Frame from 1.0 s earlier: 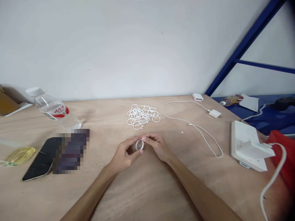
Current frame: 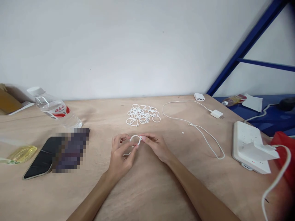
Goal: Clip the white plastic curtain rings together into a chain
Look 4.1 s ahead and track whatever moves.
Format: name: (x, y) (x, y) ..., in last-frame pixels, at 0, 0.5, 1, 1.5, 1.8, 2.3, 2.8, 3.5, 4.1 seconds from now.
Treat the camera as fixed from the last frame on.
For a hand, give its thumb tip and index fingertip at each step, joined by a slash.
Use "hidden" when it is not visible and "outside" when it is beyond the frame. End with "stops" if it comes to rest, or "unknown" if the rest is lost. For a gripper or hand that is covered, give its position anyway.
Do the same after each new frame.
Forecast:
white plastic curtain ring: (135, 141) (135, 143) (136, 144) (129, 153) (125, 158) stops
white plastic curtain ring: hidden hidden hidden hidden (133, 122) (135, 128) (133, 141) (132, 145) (129, 151)
left hand: (135, 145)/(137, 145) (137, 147)/(140, 141) (138, 147)/(141, 143) (129, 131)/(133, 129) (135, 125)/(137, 125) (137, 128)/(138, 130) (135, 145)/(135, 145) (135, 147)/(136, 140) (129, 141)/(135, 137)
right hand: (142, 136)/(138, 136) (141, 137)/(138, 140) (142, 137)/(143, 144) (136, 146)/(133, 149) (136, 144)/(131, 145) (144, 132)/(145, 126) (137, 143)/(134, 138) (137, 141)/(134, 140) (135, 145)/(132, 147)

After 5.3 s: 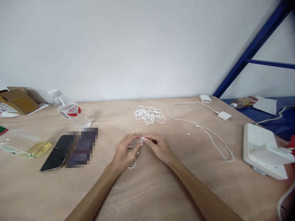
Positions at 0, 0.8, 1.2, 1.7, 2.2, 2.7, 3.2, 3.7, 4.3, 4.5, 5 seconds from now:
white plastic curtain ring: hidden hidden (148, 121) (148, 119) (150, 129) (145, 140) (144, 142) (143, 168) stops
white plastic curtain ring: hidden hidden hidden hidden (146, 124) (146, 124) (146, 124) (145, 125) (151, 127) (153, 129) (155, 128)
left hand: (141, 144)/(141, 137) (137, 134)/(136, 135) (149, 125)/(151, 125) (146, 116)/(146, 120) (149, 130)/(149, 132) (145, 143)/(147, 135) (147, 144)/(147, 136) (143, 128)/(142, 125) (151, 126)/(149, 125) (155, 129)/(155, 127) (153, 133)/(153, 132)
right hand: (145, 139)/(140, 137) (147, 136)/(143, 135) (149, 134)/(146, 134) (151, 133)/(147, 132) (155, 129)/(152, 126) (150, 134)/(144, 135) (150, 135)/(144, 137) (143, 145)/(139, 143) (153, 137)/(152, 125) (153, 135)/(151, 129) (158, 130)/(159, 127)

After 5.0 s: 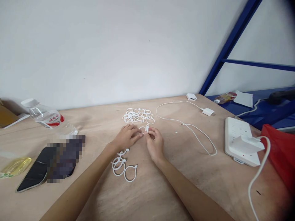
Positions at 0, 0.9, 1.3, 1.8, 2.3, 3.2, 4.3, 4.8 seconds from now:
white plastic curtain ring: (143, 130) (136, 135) (129, 142) (130, 146) (129, 149) (126, 156) hidden hidden
white plastic curtain ring: (142, 127) (137, 126) (137, 126) (137, 126) (137, 126) (132, 138) (128, 148) (124, 154)
left hand: (141, 135)/(142, 134) (135, 143)/(134, 130) (132, 147)/(128, 139) (134, 151)/(133, 142) (132, 154)/(135, 146) (132, 141)/(134, 143) (130, 151)/(134, 142) (132, 134)/(134, 127)
right hand: (146, 132)/(147, 129) (137, 135)/(139, 132) (133, 141)/(133, 139) (131, 143)/(130, 138) (132, 143)/(130, 144) (140, 134)/(140, 130) (133, 142)/(129, 143) (132, 148)/(127, 150)

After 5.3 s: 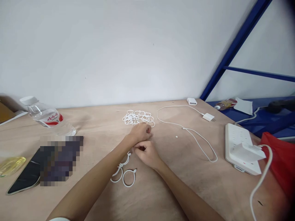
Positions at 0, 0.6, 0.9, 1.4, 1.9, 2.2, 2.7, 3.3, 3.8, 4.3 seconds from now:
white plastic curtain ring: (151, 125) (145, 128) (130, 143) (131, 148) (129, 151) (127, 152) (128, 163) stops
white plastic curtain ring: hidden hidden hidden hidden hidden hidden hidden (135, 122) (130, 147) (130, 148)
left hand: (151, 133)/(150, 133) (143, 132)/(144, 132) (129, 148)/(130, 146) (135, 156)/(134, 153) (133, 154)/(134, 144) (133, 154)/(137, 147) (136, 130)/(137, 123) (141, 123)/(140, 125) (132, 150)/(131, 149) (132, 151)/(136, 146)
right hand: (135, 149)/(131, 151) (134, 147)/(133, 151) (141, 135)/(137, 135) (136, 140)/(131, 141) (134, 143)/(130, 143) (134, 143)/(132, 150) (133, 148)/(128, 149) (137, 142)/(133, 141) (133, 143)/(129, 141) (133, 144)/(130, 145)

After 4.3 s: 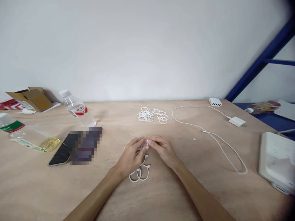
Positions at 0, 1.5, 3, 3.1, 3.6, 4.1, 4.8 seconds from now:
white plastic curtain ring: (145, 144) (139, 151) hidden hidden hidden hidden hidden
white plastic curtain ring: hidden (145, 122) hidden hidden hidden (139, 159) (139, 159)
white plastic curtain ring: hidden hidden (149, 135) (152, 137) (152, 142) (151, 153) (151, 153)
left hand: (147, 147)/(150, 143) (141, 126)/(143, 126) (150, 137)/(149, 132) (150, 140)/(152, 136) (152, 144)/(153, 138) (144, 118)/(146, 115) (148, 119)/(150, 119)
right hand: (148, 140)/(144, 141) (153, 136)/(152, 129) (151, 137)/(149, 130) (152, 136)/(149, 131) (152, 137)/(149, 140) (147, 149)/(141, 146) (148, 147)/(143, 143)

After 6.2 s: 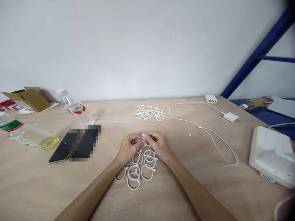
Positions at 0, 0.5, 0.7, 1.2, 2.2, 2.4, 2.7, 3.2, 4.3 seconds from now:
white plastic curtain ring: (142, 139) (140, 141) (145, 141) (145, 142) (147, 151) stops
left hand: (146, 140)/(146, 139) (143, 140)/(144, 141) (145, 144)/(142, 132) (148, 145)/(148, 143) (113, 125)/(107, 116) (133, 123)/(138, 115) (139, 121)/(139, 121) (140, 124)/(139, 127) (136, 117)/(141, 108)
right hand: (145, 135)/(142, 136) (143, 137)/(140, 136) (147, 133)/(143, 135) (147, 134)/(145, 137) (143, 141)/(140, 140) (144, 141)/(141, 140) (144, 141)/(141, 139) (145, 139)/(142, 138) (147, 138)/(144, 135)

